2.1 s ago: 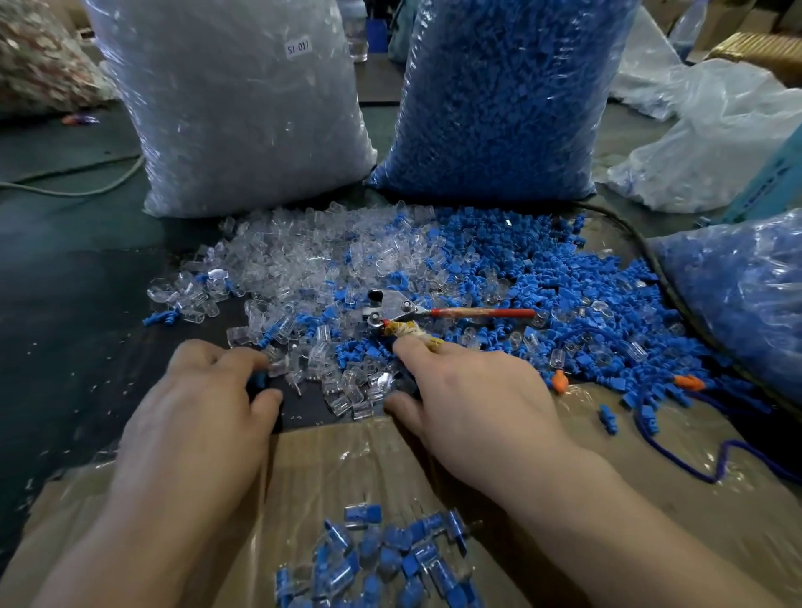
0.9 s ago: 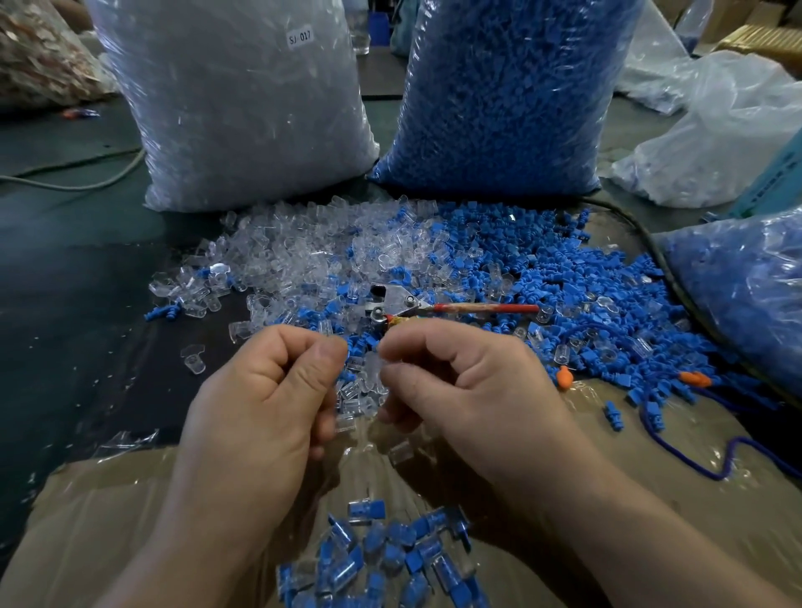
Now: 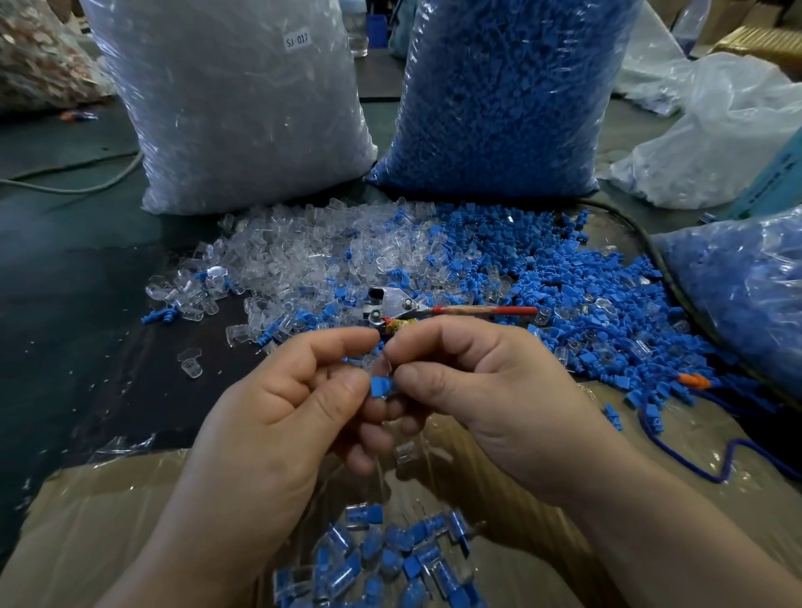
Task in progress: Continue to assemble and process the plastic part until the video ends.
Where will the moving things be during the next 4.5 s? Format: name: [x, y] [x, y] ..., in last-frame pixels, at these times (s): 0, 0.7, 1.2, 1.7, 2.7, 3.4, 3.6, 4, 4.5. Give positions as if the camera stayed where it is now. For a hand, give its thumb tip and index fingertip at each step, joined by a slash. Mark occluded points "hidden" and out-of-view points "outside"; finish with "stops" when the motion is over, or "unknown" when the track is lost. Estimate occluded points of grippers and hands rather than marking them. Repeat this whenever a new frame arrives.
pliers with red and yellow handles: [416, 312] [416, 312] [416, 312] [411, 318] [394, 359] [419, 327] [417, 309] [426, 312] [426, 312]
small blue plastic insert: [380, 386] [374, 380] [358, 372] [345, 365] [324, 348] [359, 386] [361, 384] [374, 375] [346, 370]
left hand: [359, 379]/[374, 343] [360, 399]/[372, 369] [392, 405]/[359, 384] [337, 380]/[340, 373] [308, 361]/[322, 346] [352, 386]/[362, 369] [363, 382]/[363, 355] [353, 353]/[372, 357] [336, 372]/[343, 359]
right hand: [397, 378]/[387, 368] [382, 385]/[376, 382] [379, 388]/[361, 365] [429, 355]/[446, 297] [424, 409]/[399, 335] [423, 363]/[442, 299] [390, 364]/[405, 340] [386, 373]/[397, 387] [413, 362]/[435, 406]

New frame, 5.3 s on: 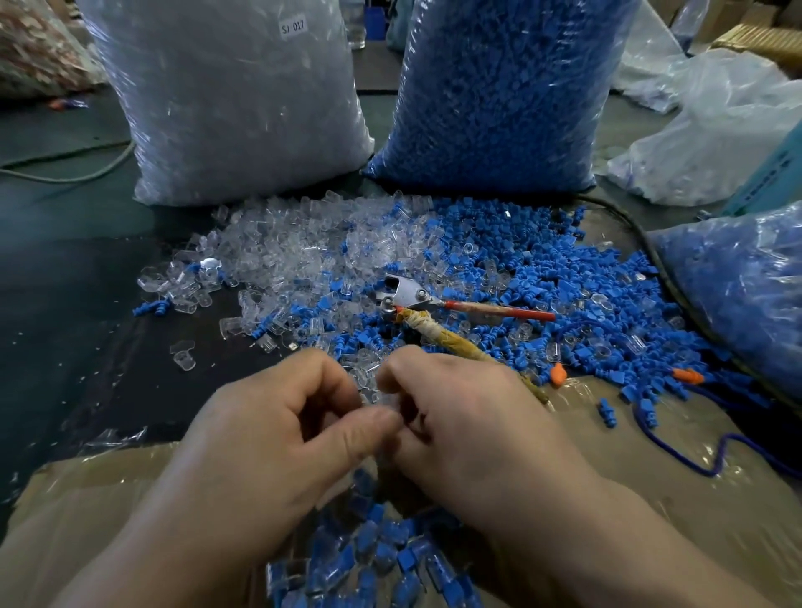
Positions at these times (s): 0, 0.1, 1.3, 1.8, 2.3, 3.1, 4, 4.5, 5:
pliers with red and yellow handles: [422, 310] [422, 310] [422, 310] [422, 310] [422, 310] [419, 308] [417, 315] [435, 265] [399, 350]
small blue plastic insert: hidden hidden hidden hidden hidden [353, 369] [354, 366] [342, 354] [325, 342]
left hand: [392, 428]/[368, 397] [396, 421]/[369, 408] [345, 384]/[346, 348] [352, 380]/[358, 357] [364, 397]/[364, 363] [356, 385]/[349, 358] [350, 388]/[349, 357] [335, 370]/[334, 350] [329, 362]/[323, 338]
right hand: [364, 426]/[385, 404] [367, 434]/[371, 417] [410, 339]/[406, 329] [386, 360]/[375, 363] [373, 376]/[351, 351] [424, 354]/[444, 286] [416, 359]/[442, 292] [450, 315]/[453, 273] [426, 394]/[408, 330]

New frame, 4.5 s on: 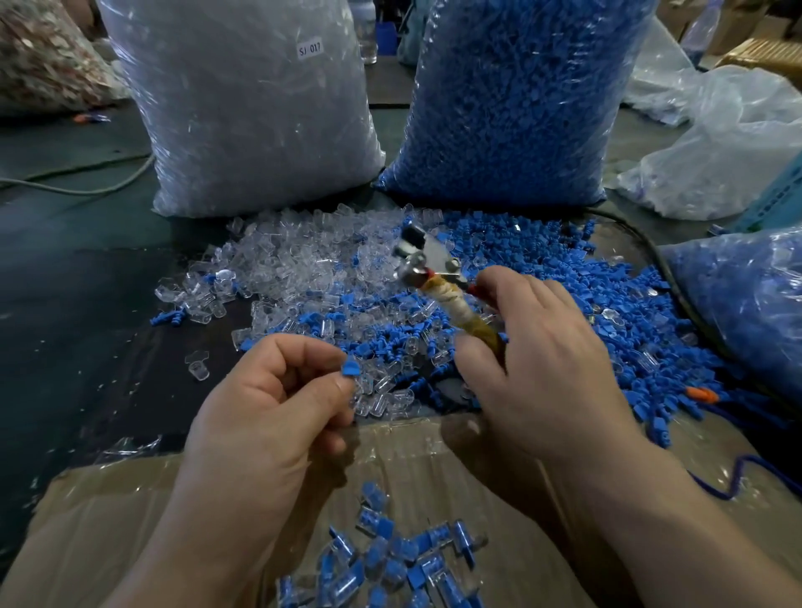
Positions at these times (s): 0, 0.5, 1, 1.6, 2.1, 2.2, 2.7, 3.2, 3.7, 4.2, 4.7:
pliers with red and yellow handles: [445, 281] [408, 366] [408, 370] [439, 334] [432, 332] stops
small blue plastic insert: [351, 367] [335, 356] [358, 377] [381, 398] [386, 384] [381, 391] [353, 417] [379, 448] [406, 480] stops
left hand: [344, 384]/[344, 364] [339, 377]/[333, 353] [329, 381]/[336, 352] [366, 397]/[379, 378] [368, 374]/[384, 375] [365, 382]/[376, 407] [354, 422]/[358, 402] [411, 469]/[405, 455] [404, 427]/[395, 365] [375, 407]/[371, 403] [341, 362]/[347, 351]
right hand: [459, 331]/[463, 288] [436, 411]/[417, 345] [414, 411]/[412, 380] [437, 357]/[453, 310] [399, 395]/[400, 391] [393, 386]/[396, 398] [443, 388]/[479, 415] [405, 387]/[420, 382] [400, 373]/[414, 391] [372, 379]/[373, 390] [383, 374]/[378, 380]

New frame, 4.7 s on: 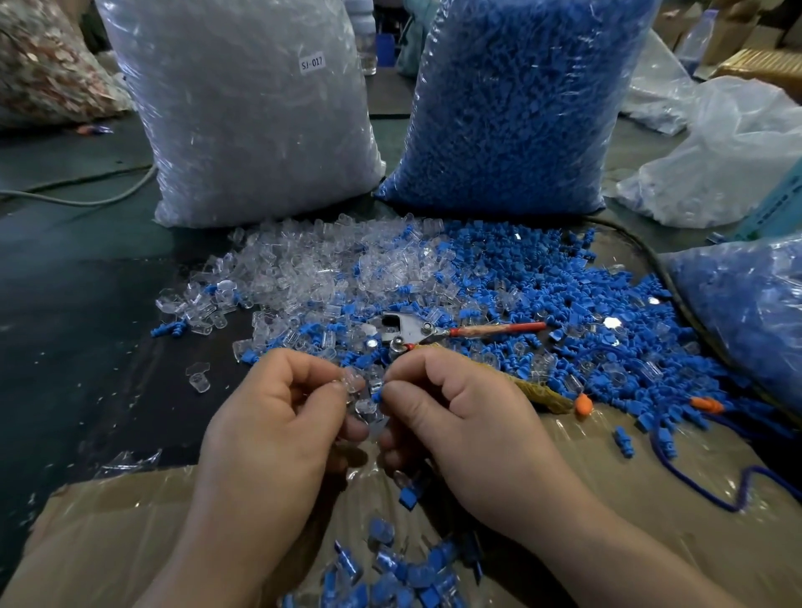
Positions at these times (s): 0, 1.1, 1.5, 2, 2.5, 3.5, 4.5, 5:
pliers with red and yellow handles: [432, 338] [432, 338] [432, 338] [434, 345] [443, 328] [412, 398] [458, 344] [458, 344]
small blue plastic insert: [378, 394] [377, 399] [363, 393] [345, 386] [354, 388] [344, 372] hidden hidden
small clear plastic cap: [352, 382] [368, 396] [374, 402] hidden hidden hidden hidden hidden
blue and clear plastic connector: hidden hidden hidden [398, 422] [398, 422] hidden [394, 420] [377, 439]
left hand: [344, 375]/[350, 364] [345, 379]/[365, 397] [383, 425]/[384, 396] [340, 412]/[337, 383] [349, 407]/[340, 388] [336, 404]/[336, 379] [401, 489]/[412, 464] [370, 420]/[376, 409]
right hand: [386, 387]/[382, 394] [386, 393]/[383, 400] [381, 404]/[371, 406] [438, 395]/[451, 313] [457, 372]/[455, 316] [421, 439]/[414, 403] [384, 420]/[388, 405] [381, 444]/[376, 435]

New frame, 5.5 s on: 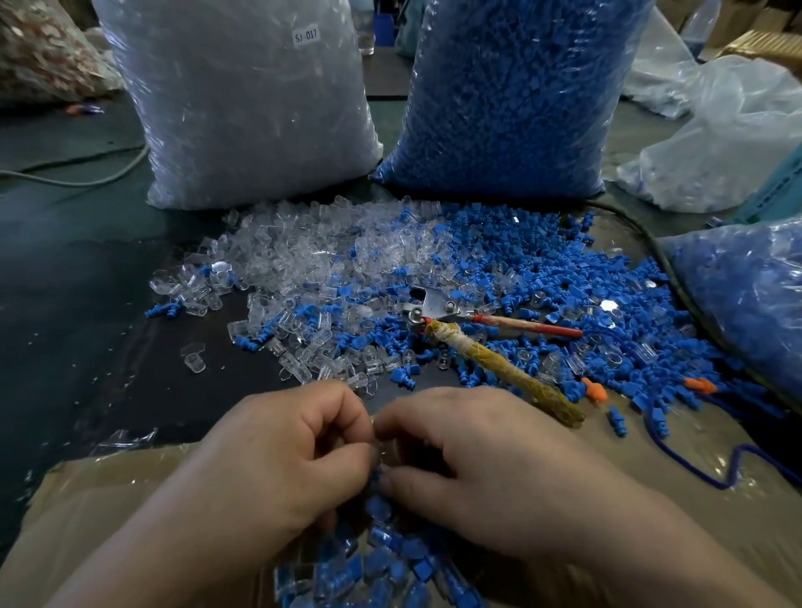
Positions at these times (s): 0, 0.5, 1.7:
blue and clear plastic connector: [377, 471] [389, 397] hidden
left hand: [373, 451]/[378, 438] [368, 396]/[374, 378] [403, 457]/[379, 480]
right hand: [365, 475]/[363, 434] [384, 394]/[378, 401] [392, 442]/[381, 434]

